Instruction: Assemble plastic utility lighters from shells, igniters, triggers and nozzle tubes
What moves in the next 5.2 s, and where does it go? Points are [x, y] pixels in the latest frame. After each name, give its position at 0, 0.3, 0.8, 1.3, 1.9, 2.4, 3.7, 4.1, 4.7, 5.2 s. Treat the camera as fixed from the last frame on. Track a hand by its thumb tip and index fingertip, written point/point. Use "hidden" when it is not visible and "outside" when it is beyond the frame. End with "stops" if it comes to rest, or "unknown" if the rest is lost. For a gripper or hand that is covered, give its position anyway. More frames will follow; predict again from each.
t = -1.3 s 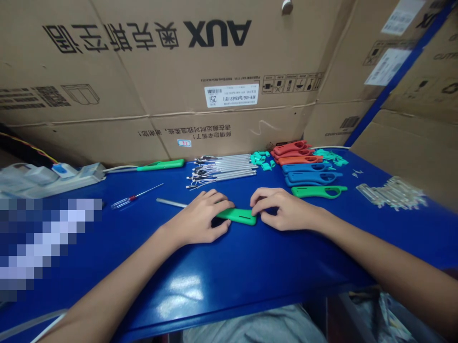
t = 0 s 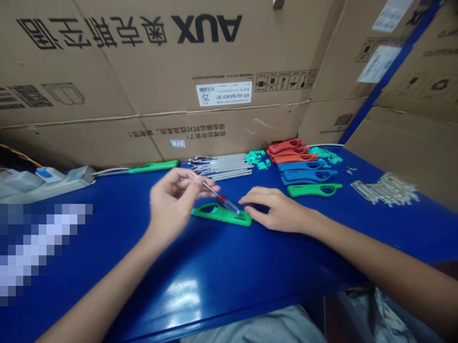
screwdriver with purple and red handle: [220, 197] [241, 219] [254, 200] [261, 188] [258, 191] [255, 194] [250, 200] [248, 203] [249, 199] [247, 197]
left hand: [205, 178]/[199, 182] [231, 195]/[221, 199] [235, 199]/[227, 213] [249, 229]/[248, 214] [248, 228]/[245, 214] [247, 228]/[244, 215] [247, 227]/[242, 218] [245, 218]/[240, 225] [244, 217]/[245, 225] [247, 217]/[248, 224]
right hand: [248, 208]/[238, 207] [243, 222]/[238, 217] [248, 206]/[249, 194] [249, 192]/[254, 179] [248, 197]/[253, 182] [248, 203]/[240, 187] [238, 210]/[248, 209] [236, 213]/[250, 211] [236, 213]/[249, 210] [248, 204]/[242, 199]

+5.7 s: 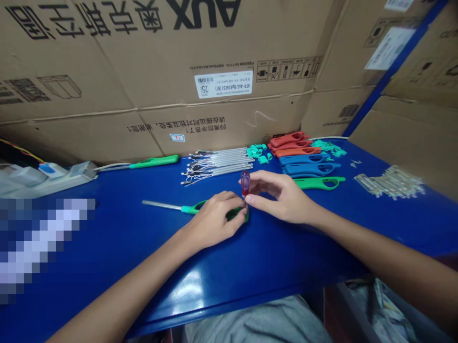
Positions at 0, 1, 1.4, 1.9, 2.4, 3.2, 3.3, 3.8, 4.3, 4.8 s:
right hand: [246, 198]/[243, 192] [247, 197]/[245, 183] [249, 195]/[245, 183] [247, 198]/[246, 185] [248, 199]/[253, 188] [246, 202]/[247, 193] [249, 201]/[244, 192] [247, 203]/[246, 196] [248, 200]/[242, 192] [249, 200]/[246, 197]

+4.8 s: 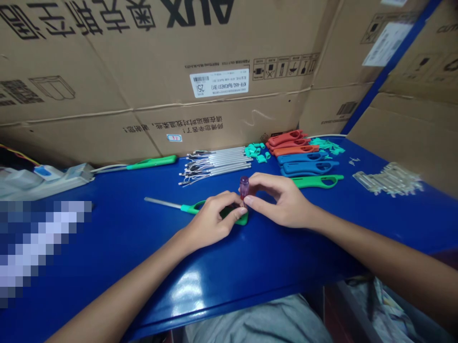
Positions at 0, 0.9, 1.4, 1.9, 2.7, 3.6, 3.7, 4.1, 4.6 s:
right hand: [246, 200]/[243, 197] [245, 204]/[243, 201] [242, 205]/[244, 201] [241, 205]/[246, 202] [244, 205]/[244, 204] [242, 207]/[241, 195] [245, 204]/[236, 189] [247, 199]/[238, 176] [249, 195]/[241, 191]

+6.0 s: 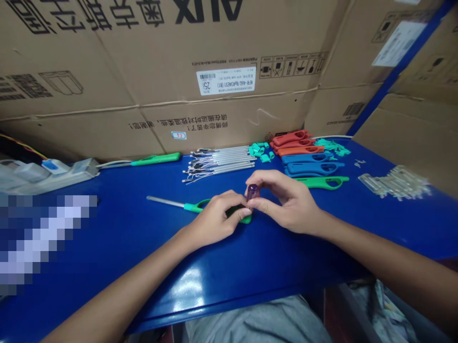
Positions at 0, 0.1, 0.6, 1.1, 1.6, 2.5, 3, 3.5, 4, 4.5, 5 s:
green utility lighter with metal nozzle: [217, 211] [217, 211] [217, 211] [214, 211] [202, 201] [155, 155] [157, 156] [155, 156] [154, 157] [159, 157] [154, 156]
screwdriver with purple and red handle: [251, 193] [251, 193] [252, 192] [270, 183] [262, 187] [261, 194] stops
left hand: [251, 210]/[248, 218] [251, 210]/[248, 218] [251, 211]/[250, 216] [242, 228]/[239, 213] [213, 206]/[217, 201] [162, 158]/[163, 154] [162, 158]/[165, 154] unknown
right hand: [251, 201]/[245, 187] [251, 201]/[246, 186] [251, 199]/[249, 184] [263, 180]/[261, 169] [257, 189]/[252, 180] [255, 195]/[247, 187] stops

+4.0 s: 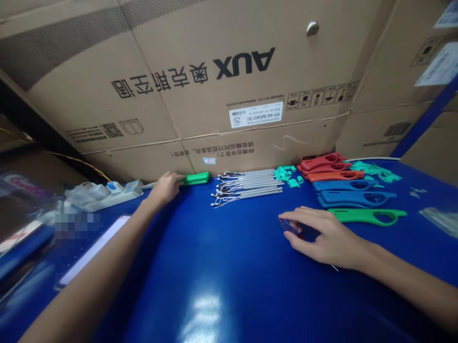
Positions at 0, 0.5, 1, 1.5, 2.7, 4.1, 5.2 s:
screwdriver with purple and red handle: [295, 230] [293, 230] [293, 227] [293, 229] [293, 230] hidden [315, 212]
green lighter shell half: [366, 216] [366, 216] [366, 216] [366, 216] [366, 216] [342, 214] [253, 234]
left hand: [181, 183]/[187, 180] [190, 182]/[189, 177] [186, 185]/[184, 180] [189, 186]/[186, 181] [191, 183]/[189, 177] [247, 237]/[251, 229] [261, 251]/[258, 226]
right hand: [289, 231]/[278, 221] [288, 230]/[277, 221] [288, 228]/[278, 220] [289, 228]/[276, 220] [287, 231]/[277, 220] [343, 219]/[357, 221] [297, 212]/[309, 216]

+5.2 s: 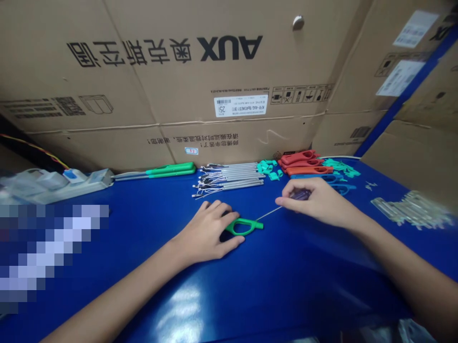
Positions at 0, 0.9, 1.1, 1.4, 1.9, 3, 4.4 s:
screwdriver with purple and red handle: [291, 201] [281, 206] [283, 216] [284, 213] [272, 204] stops
green lighter shell half: [233, 225] [227, 223] [231, 232] [226, 225] [211, 213] [185, 201] [231, 230]
green lighter shell half: hidden hidden [235, 238] [233, 241] [233, 241] [220, 234] [229, 242]
left hand: [241, 240]/[239, 217] [239, 236]/[236, 220] [243, 246]/[240, 226] [240, 237]/[235, 222] [221, 215]/[220, 213] [187, 185]/[184, 186] [233, 227]/[228, 223]
right hand: [275, 202]/[286, 206] [264, 205]/[276, 207] [266, 212]/[282, 219] [266, 210]/[281, 218] [266, 205]/[271, 203] [256, 233]/[252, 230] [255, 237]/[250, 241]

